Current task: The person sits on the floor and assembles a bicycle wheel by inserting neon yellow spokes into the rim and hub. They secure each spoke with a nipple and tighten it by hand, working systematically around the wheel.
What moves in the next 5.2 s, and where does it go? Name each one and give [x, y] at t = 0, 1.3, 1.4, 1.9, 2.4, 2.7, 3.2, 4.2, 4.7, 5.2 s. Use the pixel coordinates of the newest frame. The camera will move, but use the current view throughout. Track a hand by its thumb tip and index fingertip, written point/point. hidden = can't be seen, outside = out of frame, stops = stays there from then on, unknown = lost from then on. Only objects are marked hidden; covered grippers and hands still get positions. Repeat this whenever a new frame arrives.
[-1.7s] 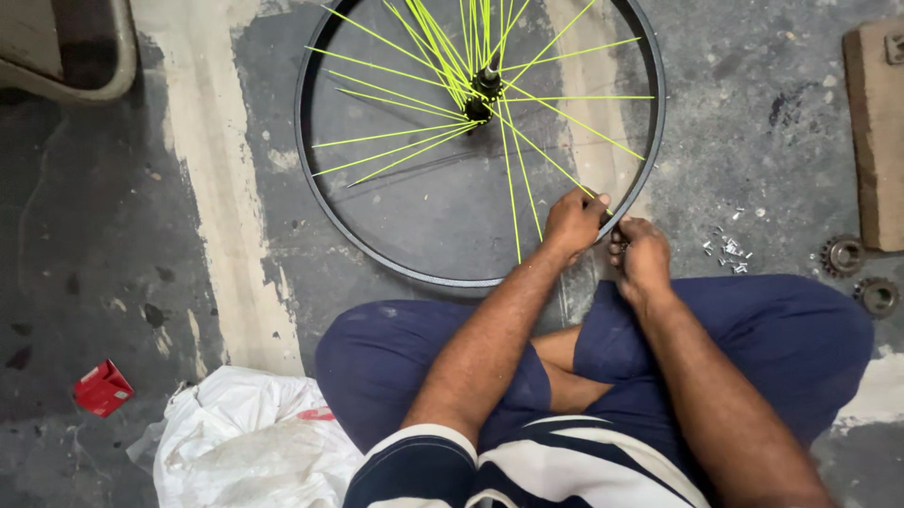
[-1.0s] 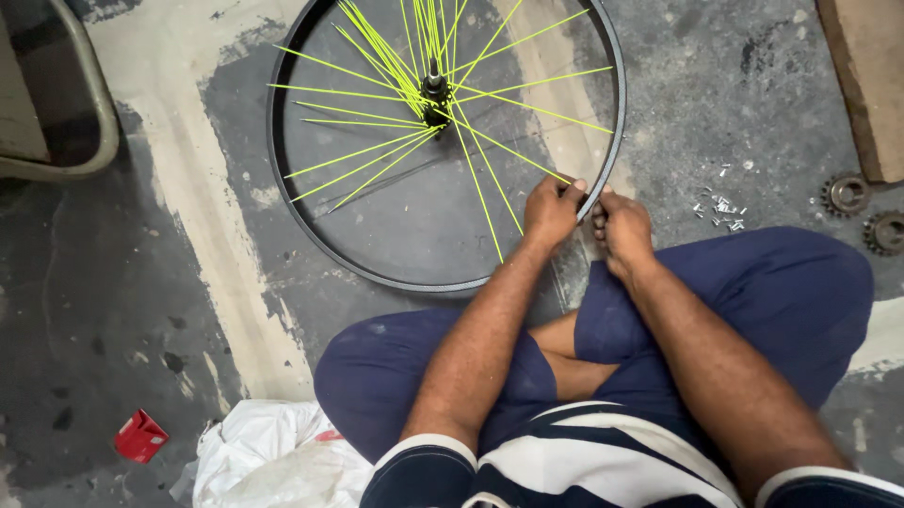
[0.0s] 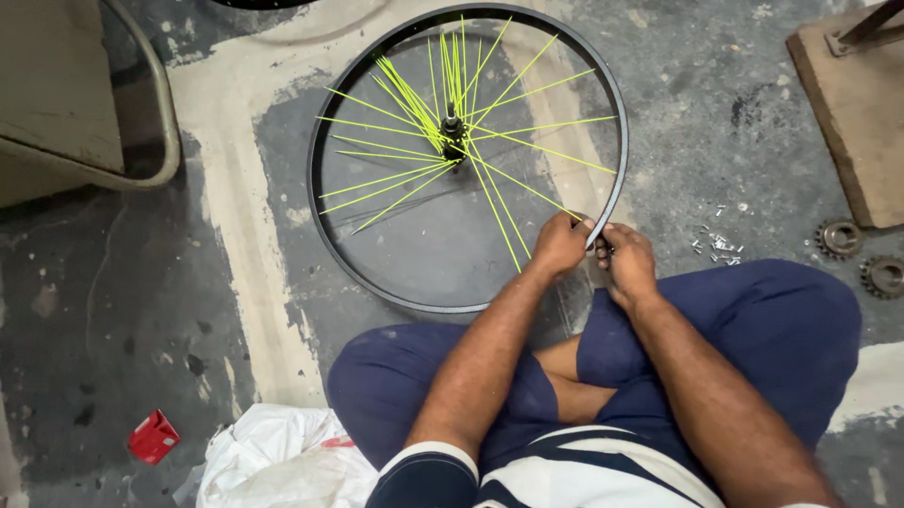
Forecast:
bicycle wheel with neon yellow spokes: [465, 152] [479, 146] [480, 144] [469, 140] [466, 142] [465, 140] stops
handful of silver spoke nipples: [607, 247] [622, 256] [625, 262] [609, 247] hidden hidden hidden [622, 240] [614, 244] [607, 247]
left hand: [592, 222]/[588, 232] [577, 242]/[565, 242] [585, 234]/[572, 237] [588, 218]/[577, 216] [584, 217]/[572, 219] [586, 216]/[571, 217] [587, 216]/[574, 215] [592, 223]/[578, 218] [591, 225]/[593, 200] [586, 239]/[594, 211]
right hand: [606, 229]/[595, 234] [629, 244]/[625, 233] [628, 251]/[623, 241] [610, 245]/[609, 239] [602, 242]/[610, 235] [598, 245]/[609, 236] [598, 244]/[610, 236] [600, 240]/[612, 229] [591, 239]/[595, 229] [586, 247]/[591, 234]

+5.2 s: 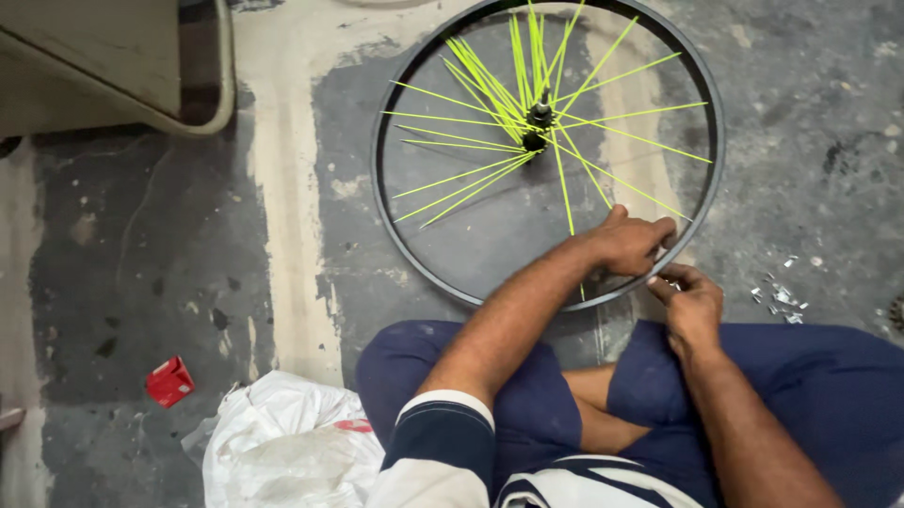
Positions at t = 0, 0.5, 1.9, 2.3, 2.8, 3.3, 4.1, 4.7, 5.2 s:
bicycle wheel with neon yellow spokes: [545, 144] [549, 146] [545, 144] [548, 143] [555, 146] [551, 146] [555, 151] [540, 170] [545, 175]
handful of silver spoke nipples: [674, 285] [675, 285] [667, 291] [671, 288] hidden hidden hidden hidden [700, 274]
left hand: [655, 273]/[668, 244] [648, 271]/[667, 247] [650, 274]/[661, 246] [654, 278]/[666, 246] [532, 117]/[512, 128] [519, 129]/[519, 129] [510, 135]/[514, 132] [548, 221]/[563, 229] [635, 268]/[618, 261]
right hand: [651, 281]/[658, 268] [651, 281]/[662, 269] [667, 277]/[670, 266] [673, 273]/[674, 261] [660, 261]/[672, 255] [657, 263]/[677, 252] [660, 265]/[677, 254] [656, 262]/[675, 243] [699, 247]/[696, 247]

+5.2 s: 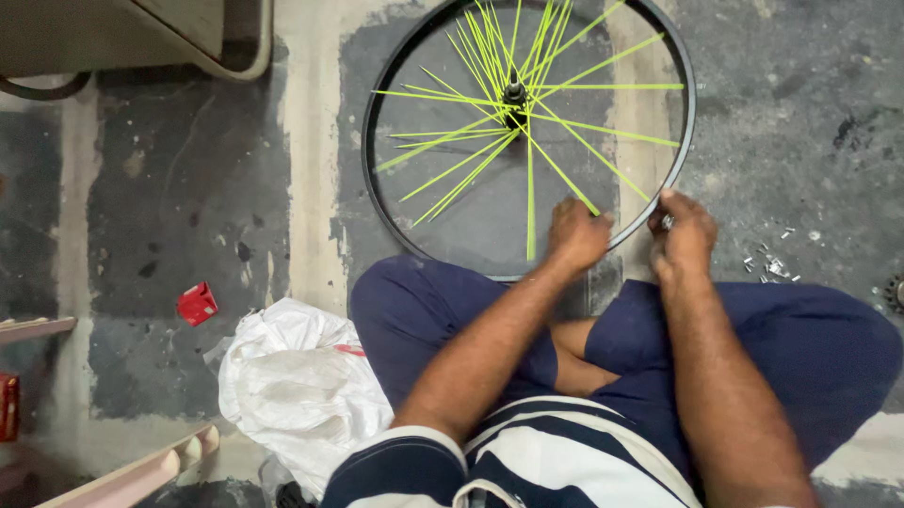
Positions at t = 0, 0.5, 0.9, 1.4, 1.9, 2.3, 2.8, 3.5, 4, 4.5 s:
bicycle wheel with neon yellow spokes: [525, 120] [515, 111] [514, 112] [518, 115] [519, 118] [517, 117] [514, 114] [512, 111] stops
left hand: [606, 215]/[593, 209] [616, 200]/[619, 210] [625, 196]/[628, 206] [632, 199]/[628, 204] [638, 198]/[633, 206] [635, 197]/[632, 205] [633, 196]/[630, 204] stops
right hand: [666, 194]/[664, 195] [667, 223]/[668, 210] [659, 207]/[658, 214] [657, 213]/[660, 208] [663, 215]/[670, 208] [665, 206]/[667, 211] [634, 212]/[641, 205] [636, 208]/[646, 208] [629, 209]/[637, 204] [628, 209]/[639, 205]

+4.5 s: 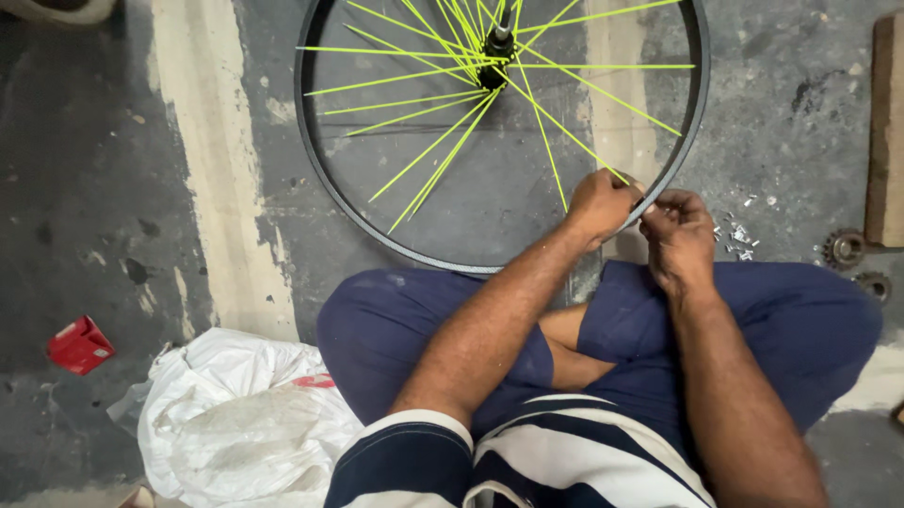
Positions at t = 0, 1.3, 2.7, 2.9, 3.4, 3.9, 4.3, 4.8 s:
left hand: [643, 189]/[641, 193] [639, 184]/[638, 200] [634, 191]/[634, 183] [628, 204]/[641, 180] [632, 192]/[637, 177] [635, 193]/[637, 178] [631, 173]/[629, 144] [570, 212]/[565, 215]
right hand: [646, 205]/[657, 199] [651, 212]/[653, 196] [642, 204]/[635, 193] [639, 204]/[631, 195] [640, 203]/[634, 195] [640, 201]/[635, 194] [637, 203]/[633, 194] [644, 193]/[641, 187]

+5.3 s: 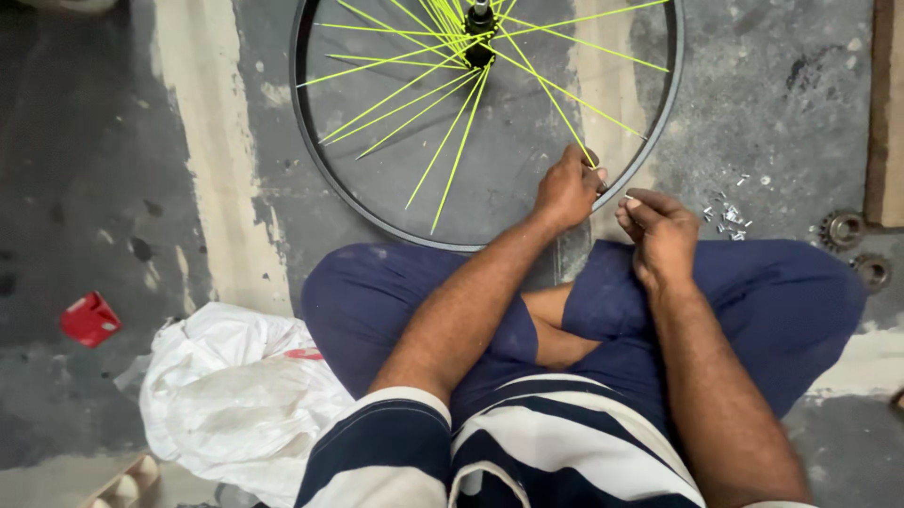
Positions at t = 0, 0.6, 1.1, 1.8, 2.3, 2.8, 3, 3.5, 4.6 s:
bicycle wheel with neon yellow spokes: [486, 56] [486, 62] [486, 55] [490, 54] [493, 55] [505, 57] [508, 61] [508, 61] [511, 47]
left hand: [602, 174]/[589, 165] [613, 176]/[601, 171] [613, 173]/[600, 167] [612, 177]/[599, 169] [617, 183]/[601, 167] [619, 183]/[599, 158] [623, 182]/[594, 163] [617, 198]/[629, 176] [619, 188]/[640, 162]
right hand: [633, 203]/[633, 195] [620, 200]/[625, 192] [613, 205]/[619, 196] [613, 204]/[620, 195] [617, 204]/[624, 195] [618, 204]/[625, 194] [619, 205]/[625, 195] [613, 213]/[623, 197] [624, 205]/[635, 190]

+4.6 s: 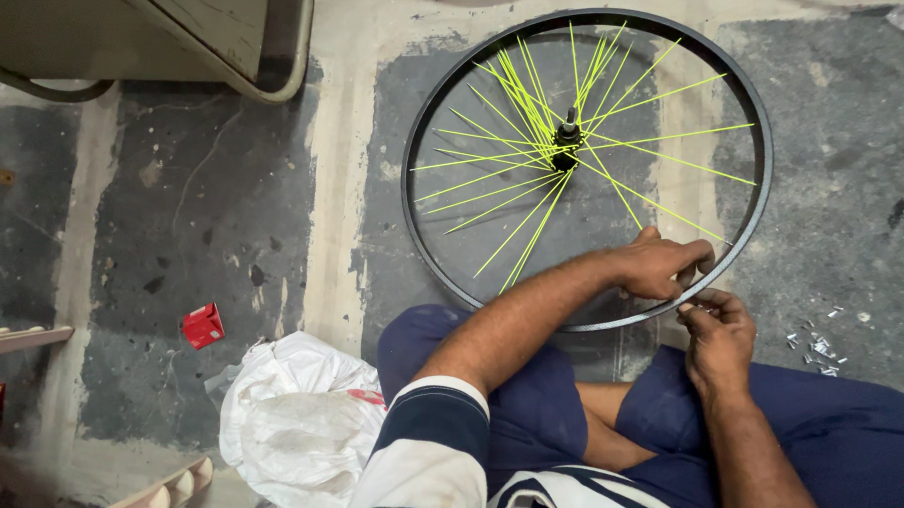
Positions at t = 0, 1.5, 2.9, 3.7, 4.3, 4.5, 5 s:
left hand: [679, 290]/[702, 268] [580, 221]/[572, 210] [541, 180]/[541, 180] [535, 143]/[539, 138] [521, 147]/[524, 139] [536, 157]/[528, 142] [478, 166]/[464, 167]
right hand: [686, 308]/[697, 294] [680, 284]/[704, 281] [682, 273]/[703, 268] [672, 274]/[685, 269] stops

